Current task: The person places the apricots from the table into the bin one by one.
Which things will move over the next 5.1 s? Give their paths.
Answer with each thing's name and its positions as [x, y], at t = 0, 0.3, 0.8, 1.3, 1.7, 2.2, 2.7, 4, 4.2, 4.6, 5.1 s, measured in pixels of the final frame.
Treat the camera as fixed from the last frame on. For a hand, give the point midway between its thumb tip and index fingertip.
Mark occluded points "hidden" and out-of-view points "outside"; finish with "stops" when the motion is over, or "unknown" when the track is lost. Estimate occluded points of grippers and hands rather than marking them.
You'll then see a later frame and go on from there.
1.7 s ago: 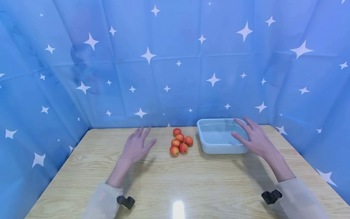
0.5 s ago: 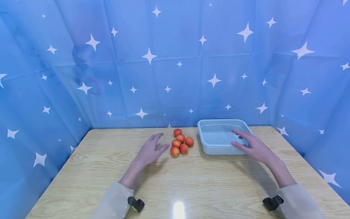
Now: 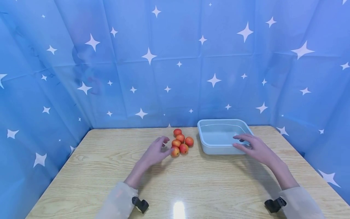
orange-red apricot: [175, 151] [175, 152] [175, 151] [173, 151] [173, 149] [175, 144] [179, 139] [197, 130] [200, 130] [205, 134] [207, 137]
left hand: [176, 145] [179, 148] [181, 150] [181, 151] [180, 149] [182, 145] [185, 137] [203, 130] [206, 131] [211, 134] [213, 136]

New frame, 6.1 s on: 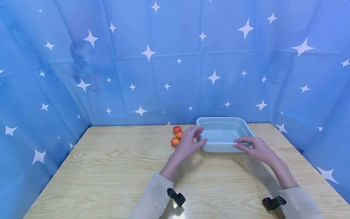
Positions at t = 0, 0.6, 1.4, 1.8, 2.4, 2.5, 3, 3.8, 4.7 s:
left hand: [210, 135] [203, 133] [193, 135] [190, 135] [184, 136] [184, 137] [182, 140] stops

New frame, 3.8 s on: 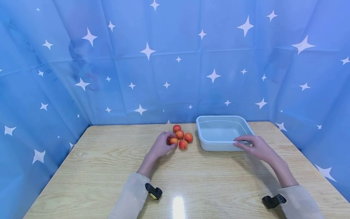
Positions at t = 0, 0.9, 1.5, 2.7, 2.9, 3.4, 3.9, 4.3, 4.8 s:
orange-red apricot: [173, 142] [173, 138] [177, 134] [191, 127] [193, 127] [202, 129] [207, 134] [217, 139] hidden
left hand: [181, 141] [181, 138] [185, 133] [198, 128] [200, 128] [210, 129] [215, 133] [215, 134] [212, 132]

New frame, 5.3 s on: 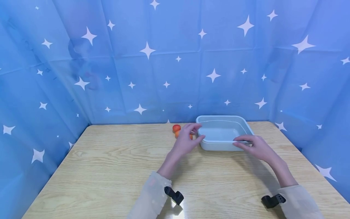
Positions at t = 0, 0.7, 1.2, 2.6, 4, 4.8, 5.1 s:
orange-red apricot: [182, 144] [182, 144] [182, 144] [184, 144] [187, 135] [192, 132] [195, 131]
left hand: [208, 131] [201, 133] [194, 136] [189, 143] [194, 134] [199, 132] [201, 131]

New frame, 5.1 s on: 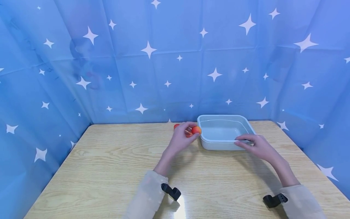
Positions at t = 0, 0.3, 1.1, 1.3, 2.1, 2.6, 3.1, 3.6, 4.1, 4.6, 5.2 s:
orange-red apricot: [196, 131] [201, 130] [209, 131] [218, 131] stops
left hand: [203, 130] [207, 130] [215, 131] [213, 132] [209, 128] [201, 125] [197, 126] [197, 131] [198, 135] [198, 140] [199, 140]

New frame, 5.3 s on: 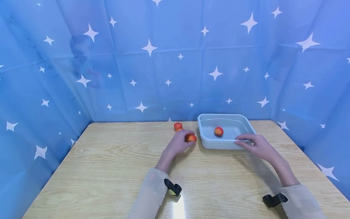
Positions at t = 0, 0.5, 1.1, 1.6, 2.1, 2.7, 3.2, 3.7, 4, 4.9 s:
orange-red apricot: [191, 139] [192, 135] [195, 132] [200, 130] [204, 129] [207, 130] [208, 132] [210, 128] stops
left hand: [199, 139] [200, 135] [202, 131] [207, 130] [211, 129] [214, 130] [215, 131] [213, 130] [212, 130] [197, 126]

